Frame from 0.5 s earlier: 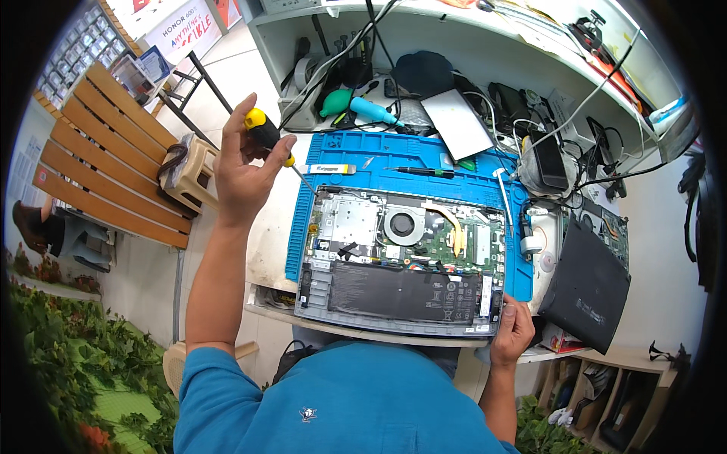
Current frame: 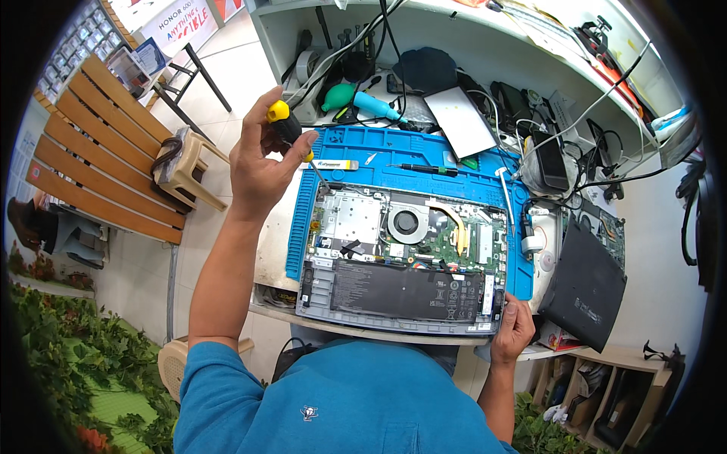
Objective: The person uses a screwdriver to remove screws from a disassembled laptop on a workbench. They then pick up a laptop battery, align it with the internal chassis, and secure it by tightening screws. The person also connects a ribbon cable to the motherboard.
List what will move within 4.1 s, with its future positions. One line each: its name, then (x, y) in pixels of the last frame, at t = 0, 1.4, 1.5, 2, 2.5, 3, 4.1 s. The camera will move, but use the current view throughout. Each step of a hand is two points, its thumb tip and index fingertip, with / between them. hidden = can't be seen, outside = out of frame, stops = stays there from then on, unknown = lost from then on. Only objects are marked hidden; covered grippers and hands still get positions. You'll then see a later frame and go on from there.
yellow and black screwdriver: (291, 131) (279, 139) (281, 138) (273, 139) (274, 138) (274, 141) (417, 94)
left hand: (315, 139)/(281, 90) (302, 142)/(275, 93) (302, 141)/(275, 94) (295, 139)/(266, 97) (294, 140)/(267, 98) (300, 142)/(266, 102) (401, 114)/(414, 99)

